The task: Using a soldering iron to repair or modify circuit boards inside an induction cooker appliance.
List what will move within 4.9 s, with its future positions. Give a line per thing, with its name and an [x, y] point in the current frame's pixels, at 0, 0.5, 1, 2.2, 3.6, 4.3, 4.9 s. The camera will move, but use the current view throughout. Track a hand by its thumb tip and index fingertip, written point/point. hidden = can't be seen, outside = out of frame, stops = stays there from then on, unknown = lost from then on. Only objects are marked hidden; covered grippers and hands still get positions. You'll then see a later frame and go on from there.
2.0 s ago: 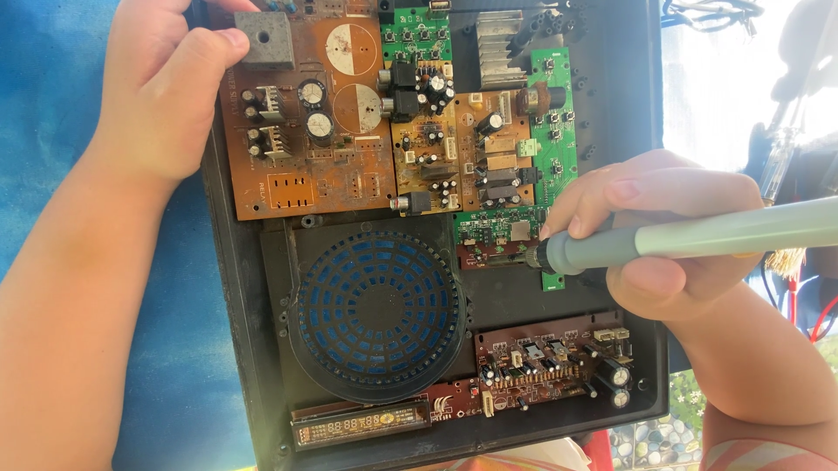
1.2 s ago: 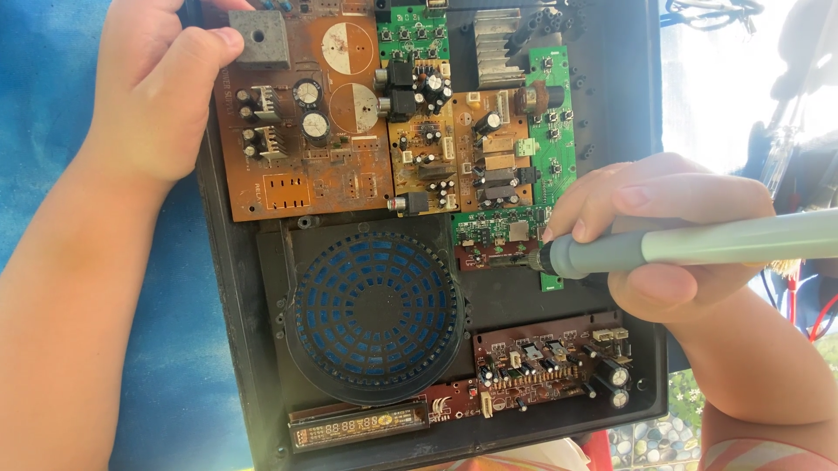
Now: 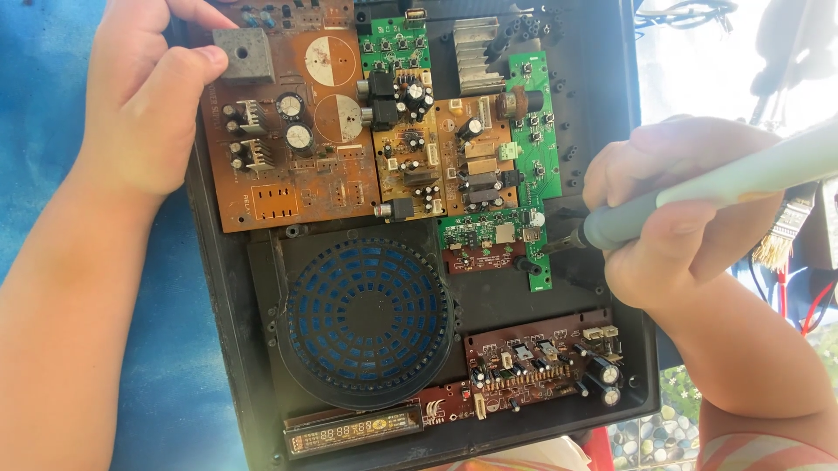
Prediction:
pale green and grey soldering iron: [691, 199] [704, 203] [709, 130] [721, 115] [646, 152] [635, 194] [628, 200]
left hand: [204, 62]/[226, 38] [206, 63]/[222, 39] [207, 63]/[222, 37] [207, 62]/[217, 34] [220, 55]/[231, 37] [203, 45]/[223, 21] [201, 65]/[217, 42]
right hand: [683, 195]/[667, 141] [769, 198]/[744, 132] [768, 112]/[759, 52] [786, 104]/[807, 52] [673, 153]/[607, 106] [603, 289]/[590, 251] [614, 295]/[617, 276]

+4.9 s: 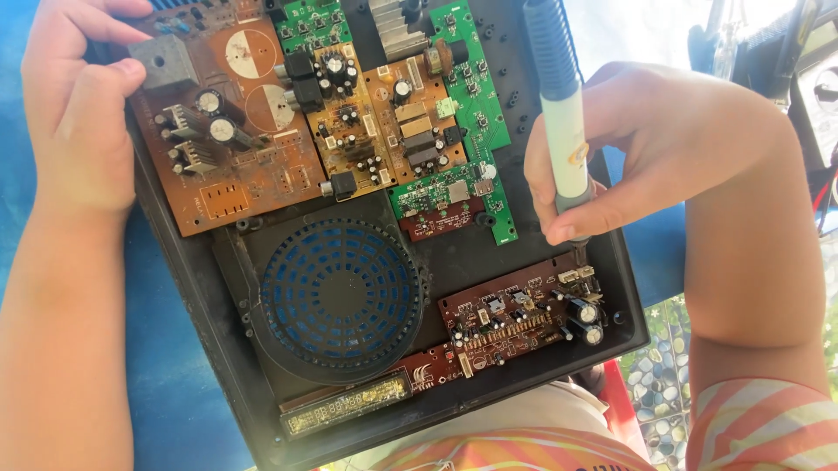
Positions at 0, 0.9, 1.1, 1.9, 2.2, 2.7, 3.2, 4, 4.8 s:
pale green and grey soldering iron: [564, 131] [590, 127] [585, 125] [605, 122] [593, 127] [564, 134] [565, 136] [549, 144] [571, 149]
right hand: [567, 233]/[566, 212] [575, 232]/[566, 204] [575, 230]/[562, 202] [584, 223]/[568, 182] [569, 235]/[552, 187] [543, 239]/[520, 200] [541, 239]/[519, 203] [526, 244]/[495, 211] [545, 248]/[512, 206]

